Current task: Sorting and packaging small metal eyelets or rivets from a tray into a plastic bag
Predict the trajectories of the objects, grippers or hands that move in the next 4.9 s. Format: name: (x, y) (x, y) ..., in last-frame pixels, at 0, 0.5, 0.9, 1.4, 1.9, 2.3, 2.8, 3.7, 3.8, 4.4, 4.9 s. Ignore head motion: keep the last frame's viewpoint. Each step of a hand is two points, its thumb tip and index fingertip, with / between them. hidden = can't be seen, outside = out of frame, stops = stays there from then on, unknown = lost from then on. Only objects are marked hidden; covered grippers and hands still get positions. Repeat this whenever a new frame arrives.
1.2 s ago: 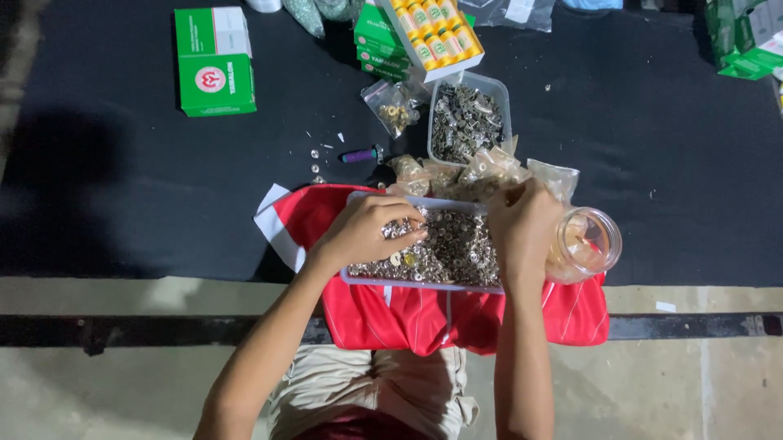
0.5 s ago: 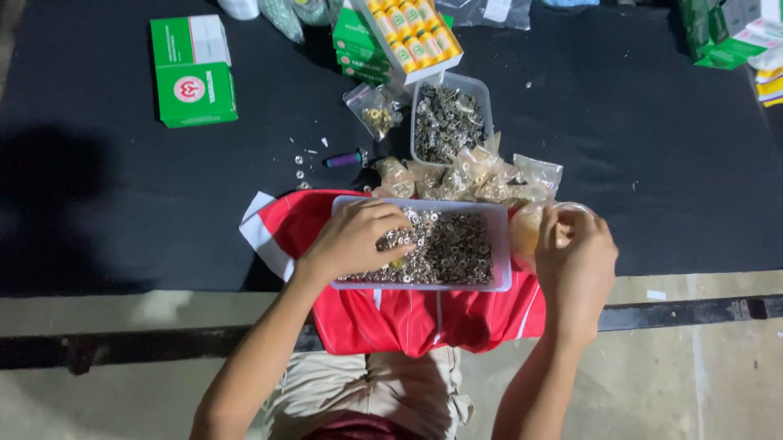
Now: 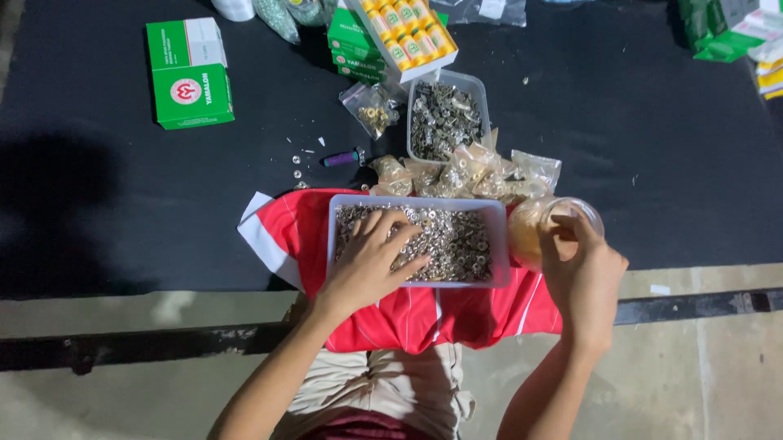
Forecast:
small clear plastic bag: hidden hidden (590, 220) (408, 265) (406, 268) (401, 304) (415, 320) (444, 314) (444, 317) (438, 326) (396, 279)
left hand: (421, 260)/(419, 235) (409, 250)/(401, 255) (410, 246)/(405, 246) (398, 253)/(398, 252) (389, 253)/(391, 252) (385, 280)/(388, 278) (409, 288)/(407, 286) (443, 321)/(453, 307) (440, 329)/(447, 304) (437, 342)/(449, 300) (412, 296)/(401, 250)
right hand: (542, 230)/(550, 220) (564, 219)/(566, 206) (613, 233)/(614, 217) (422, 262)/(422, 249) (421, 265)/(422, 273) (418, 306)/(420, 301) (432, 319)/(440, 304) (449, 331)/(452, 312) (448, 339)/(453, 327) (445, 354)/(442, 352) (430, 240)/(431, 233)

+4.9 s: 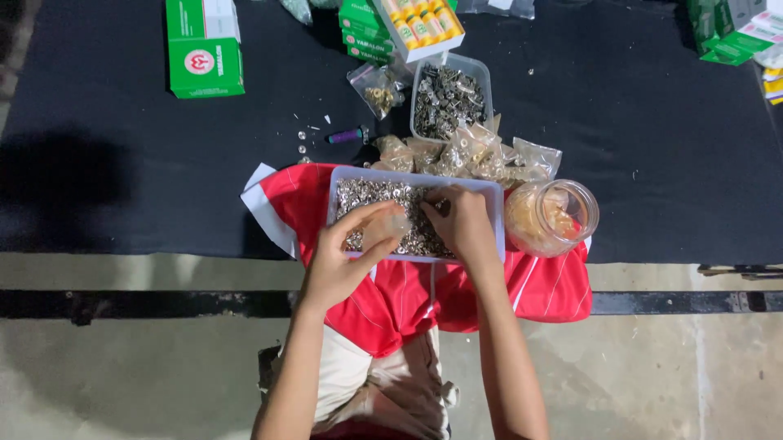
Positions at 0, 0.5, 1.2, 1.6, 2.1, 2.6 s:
small clear plastic bag: (385, 227) (388, 192) (396, 201) (397, 202) (393, 196) (395, 196)
left hand: (400, 245)/(392, 199) (405, 196)/(405, 178) (409, 217)/(414, 180) (407, 219)/(414, 187) (409, 211)/(413, 179) (410, 208)/(410, 179)
right hand: (423, 205)/(425, 200) (416, 210)/(413, 197) (425, 201)/(422, 194) (428, 199)/(421, 190) (437, 193)/(434, 181) (424, 201)/(424, 186)

